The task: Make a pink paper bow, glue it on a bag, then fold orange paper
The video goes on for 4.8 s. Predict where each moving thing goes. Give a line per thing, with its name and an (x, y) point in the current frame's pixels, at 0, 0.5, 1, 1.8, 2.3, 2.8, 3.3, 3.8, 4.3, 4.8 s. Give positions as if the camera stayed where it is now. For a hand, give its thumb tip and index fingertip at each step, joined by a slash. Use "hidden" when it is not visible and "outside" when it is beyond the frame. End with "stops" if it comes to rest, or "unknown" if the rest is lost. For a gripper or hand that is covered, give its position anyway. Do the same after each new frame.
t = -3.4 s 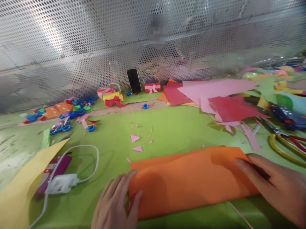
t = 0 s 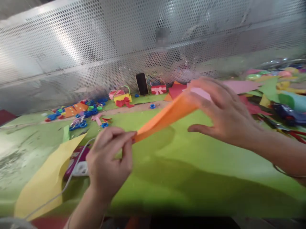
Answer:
orange paper sheet: (165, 116) (190, 146) (205, 162) (190, 150) (188, 149) (191, 148) (192, 150) (188, 148) (189, 143) (188, 148)
left hand: (127, 139)/(134, 134) (147, 161)/(155, 160) (143, 157)/(147, 158) (148, 142)/(152, 144) (148, 142)/(152, 144) (159, 145)/(162, 148) (179, 155)/(167, 140) (179, 151)/(176, 139) (176, 149)/(175, 138) (176, 149)/(175, 137)
right hand: (186, 128)/(179, 99) (239, 146)/(228, 138) (252, 131)/(241, 133) (212, 129)/(214, 135) (210, 129)/(213, 133) (210, 129)/(205, 132) (210, 131)/(204, 132) (211, 127)/(203, 130) (203, 185)/(188, 160) (255, 175)/(253, 145)

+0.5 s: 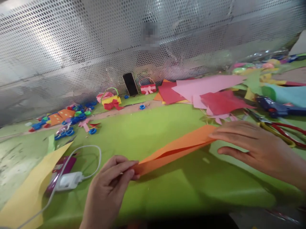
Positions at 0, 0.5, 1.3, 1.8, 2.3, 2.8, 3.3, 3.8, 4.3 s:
orange paper sheet: (175, 151) (188, 168) (179, 152) (178, 150) (180, 149) (182, 151) (178, 150) (177, 145) (178, 150)
left hand: (131, 170)/(139, 169) (126, 167)/(131, 166) (137, 147)/(141, 148) (137, 147)/(142, 148) (148, 149)/(151, 152) (170, 157)/(158, 142) (169, 153)/(166, 140) (165, 151)/(165, 139) (166, 151)/(165, 139)
right hand: (222, 147)/(213, 139) (232, 132)/(224, 134) (201, 128)/(203, 133) (198, 128)/(202, 132) (198, 128)/(194, 131) (199, 131)/(193, 131) (199, 127)/(192, 129) (190, 189)/(176, 163) (241, 173)/(237, 143)

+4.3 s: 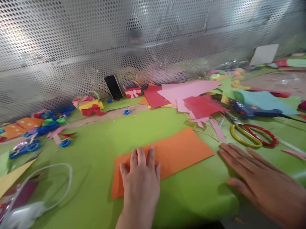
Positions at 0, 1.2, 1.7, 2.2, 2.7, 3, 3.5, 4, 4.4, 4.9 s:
orange paper sheet: (164, 159) (165, 160) (171, 171) (182, 192) (178, 193) (183, 193) (169, 165) stops
left hand: (151, 162)/(150, 148) (139, 228)/(128, 181) (133, 222)/(141, 217) outside (134, 194)/(129, 177) (135, 186)/(139, 191) (127, 180)/(128, 173) (133, 198)/(142, 185) outside/(149, 184) (136, 208)/(134, 182)
right hand: (223, 179)/(218, 149) (199, 190)/(188, 163) (205, 179)/(190, 168) (160, 175)/(157, 170) (157, 171)/(142, 168) (141, 165)/(145, 172) (131, 153)/(136, 156) (136, 148)/(134, 150) stops

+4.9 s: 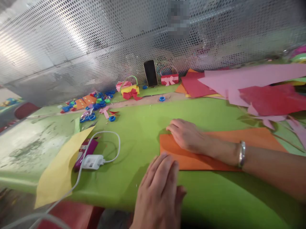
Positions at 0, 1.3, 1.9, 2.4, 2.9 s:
orange paper sheet: (219, 156) (221, 149) (215, 155) (208, 139) (202, 158)
left hand: (179, 182)/(174, 160) (177, 154)/(177, 141) (166, 139)/(170, 136) (150, 179)/(158, 168) (148, 179)/(158, 179)
right hand: (174, 132)/(169, 134) outside (240, 137)/(244, 137) outside/(278, 153) (278, 174)/(247, 166)

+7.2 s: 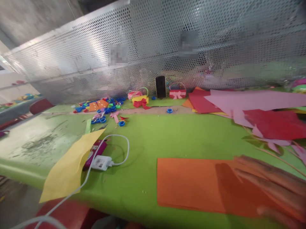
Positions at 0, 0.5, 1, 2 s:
orange paper sheet: (217, 190) (219, 192) (218, 207) (235, 213)

